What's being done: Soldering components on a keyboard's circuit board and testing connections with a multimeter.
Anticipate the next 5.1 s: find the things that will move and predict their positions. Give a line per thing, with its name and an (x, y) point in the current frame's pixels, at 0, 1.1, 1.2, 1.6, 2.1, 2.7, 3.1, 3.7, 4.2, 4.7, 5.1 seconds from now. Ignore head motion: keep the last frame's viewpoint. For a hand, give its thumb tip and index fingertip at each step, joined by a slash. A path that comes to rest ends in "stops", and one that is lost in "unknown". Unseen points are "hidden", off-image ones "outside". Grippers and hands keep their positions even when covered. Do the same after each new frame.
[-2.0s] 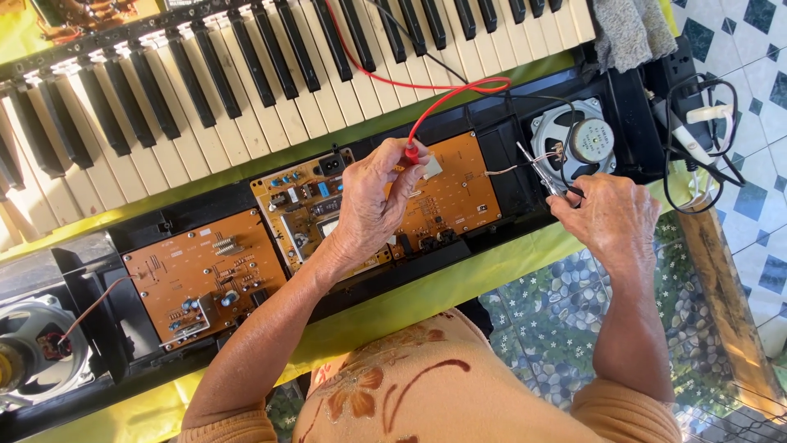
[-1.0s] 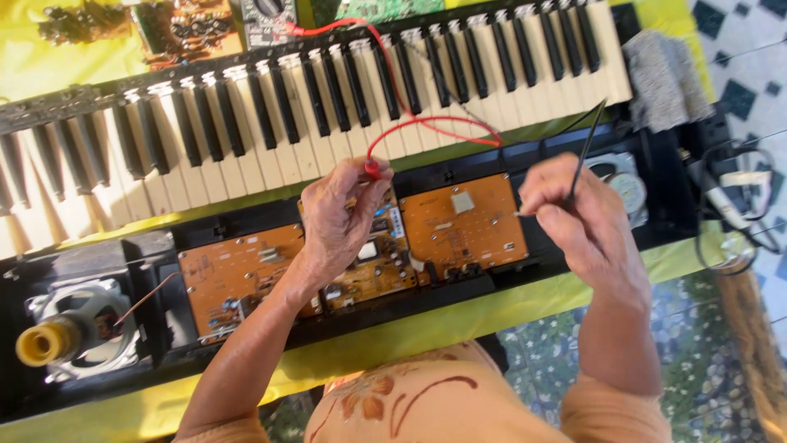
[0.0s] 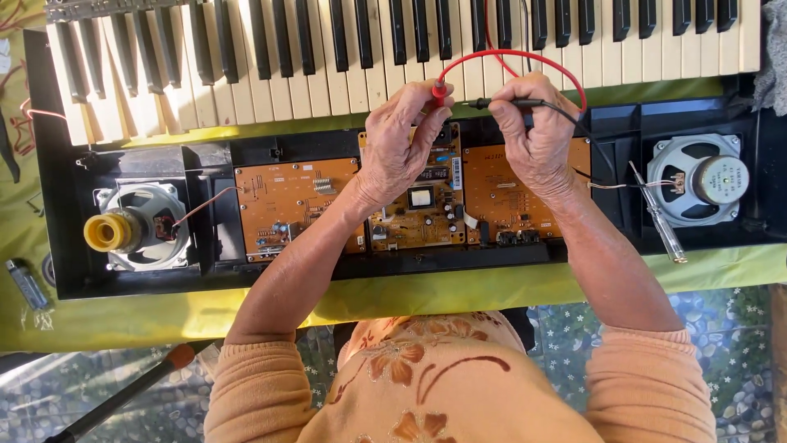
red multimeter probe: (438, 94) (458, 114) (459, 116) (456, 115) (458, 116) (432, 107) (408, 109) stops
black multimeter probe: (494, 103) (504, 107) (506, 108) (508, 108) (507, 110) (494, 131) (459, 146) (471, 136) stops
left hand: (444, 106)/(447, 94) (459, 118)/(462, 116) (460, 119)/(463, 118) (459, 119)/(458, 118) (460, 120)/(461, 115) (434, 121)/(437, 112) (413, 121)/(415, 111) (409, 124)/(413, 116) (409, 121)/(412, 113) (415, 127)/(414, 118) (412, 127)/(411, 119)
right hand: (494, 98)/(501, 98) (483, 96)/(484, 106) (483, 99)/(484, 108) (482, 99)/(482, 108) (480, 100)/(480, 110) (474, 122)/(472, 132) (439, 141)/(443, 147) (452, 127)/(458, 137) (448, 127)/(453, 138) stops

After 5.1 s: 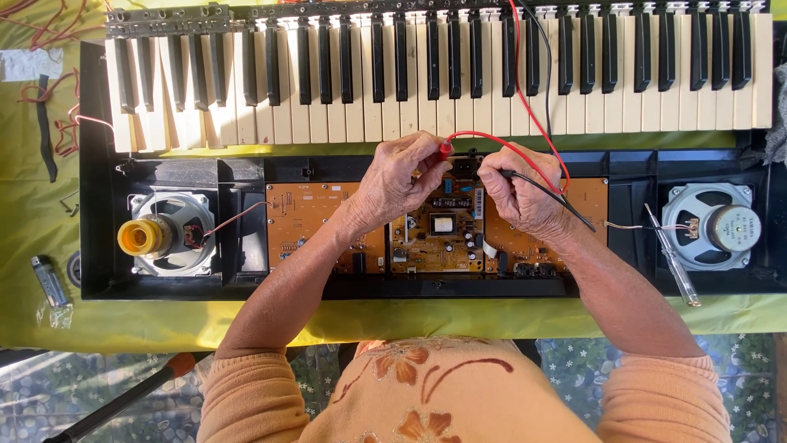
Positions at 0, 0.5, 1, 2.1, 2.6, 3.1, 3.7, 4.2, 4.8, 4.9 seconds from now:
red multimeter probe: (444, 149) (429, 131) (431, 138) (423, 132) (420, 131) (431, 139) (439, 144) (439, 145) (444, 150) (445, 148)
black multimeter probe: (502, 172) (475, 190) (472, 188) (498, 177) stops
left hand: (447, 161)/(447, 153) (427, 146)/(432, 137) (430, 150)/(429, 145) (416, 147)/(416, 143) (415, 146)/(414, 143) (429, 153)/(429, 150) (438, 156)/(437, 151) (440, 156)/(435, 157) (446, 160)/(444, 157) (449, 157)/(446, 156)
right hand: (480, 167)/(480, 174) (460, 183)/(456, 185) (457, 184)/(453, 183) (478, 168)/(475, 178) (473, 168)/(469, 175) (473, 167)/(468, 169) (478, 166)/(470, 172) (473, 172)/(469, 176) (480, 162)/(472, 175) (474, 163)/(470, 172)

